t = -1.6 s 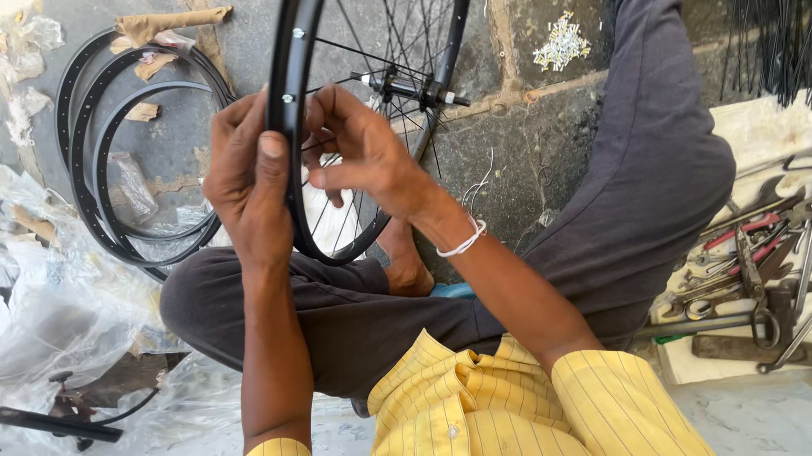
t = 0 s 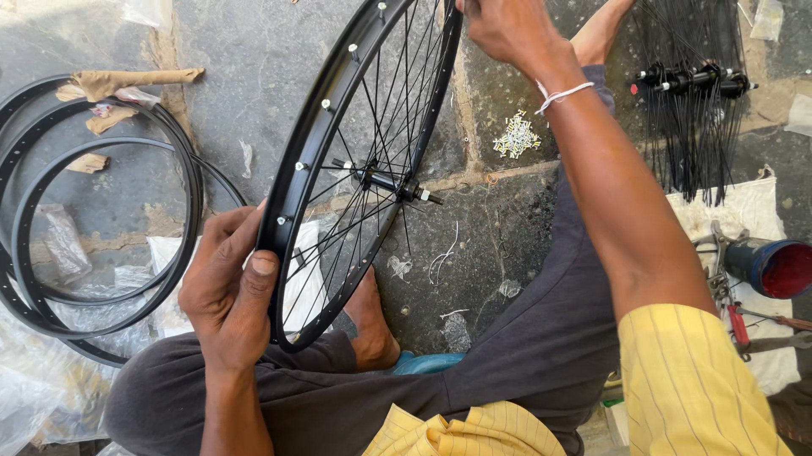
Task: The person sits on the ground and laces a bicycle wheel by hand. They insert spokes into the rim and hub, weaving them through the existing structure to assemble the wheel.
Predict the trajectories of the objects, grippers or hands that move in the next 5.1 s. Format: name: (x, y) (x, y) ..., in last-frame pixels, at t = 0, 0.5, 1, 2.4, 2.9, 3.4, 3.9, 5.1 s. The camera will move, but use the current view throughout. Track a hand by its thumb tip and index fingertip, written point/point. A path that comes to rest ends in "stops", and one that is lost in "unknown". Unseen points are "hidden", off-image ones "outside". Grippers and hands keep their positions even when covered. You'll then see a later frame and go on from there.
black spoked bicycle wheel: (370, 171) (363, 178) (348, 167) (347, 195) (342, 206) (334, 200) (379, 217) (395, 181)
left hand: (272, 254)/(262, 210) (284, 255)/(271, 205) (325, 279)/(286, 225) (414, 267)/(383, 242) (418, 262)/(382, 252) (373, 256)/(367, 242) (299, 282)/(291, 240) (307, 227)/(301, 198)

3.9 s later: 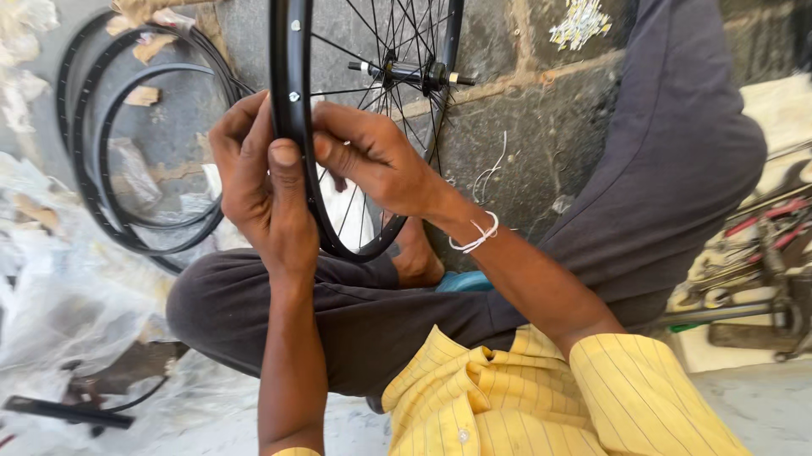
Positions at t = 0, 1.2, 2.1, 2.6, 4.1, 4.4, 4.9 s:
black spoked bicycle wheel: (378, 76) (405, 48) (393, 13) (398, 14) (383, 42) (381, 47) (387, 47)
left hand: (289, 148)/(281, 108) (285, 76)/(281, 49) (417, 86)/(359, 35) (429, 103)/(385, 46) (458, 104)/(417, 69) (461, 108)/(426, 71) (410, 78)/(399, 66)
right hand: (320, 151)/(301, 139) (414, 72)/(417, 61) (423, 36)/(434, 50) (448, 42)/(447, 6) (416, 74)/(365, 1) (417, 88)/(329, 29) (452, 56)/(444, 46)

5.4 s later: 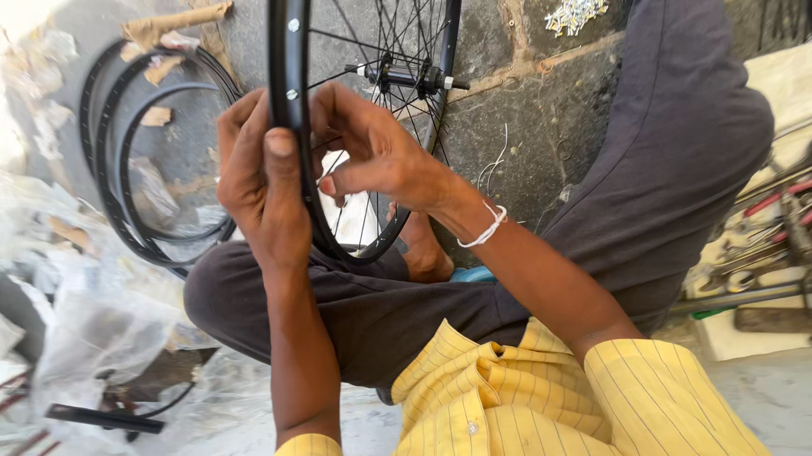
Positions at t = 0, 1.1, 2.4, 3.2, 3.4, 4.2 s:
black spoked bicycle wheel: (378, 79) (395, 71) outside (335, 33) (328, 35) (317, 45)
left hand: (283, 133)/(283, 95) (297, 128)/(293, 94) (414, 110)/(361, 92) (415, 117)/(369, 80) (415, 115)/(361, 66) (420, 122)/(367, 71)
right hand: (317, 152)/(297, 137) (324, 160)/(310, 142) (560, 22)/(571, 19) outside (383, 53)/(359, 17) (330, 103)/(310, 77)

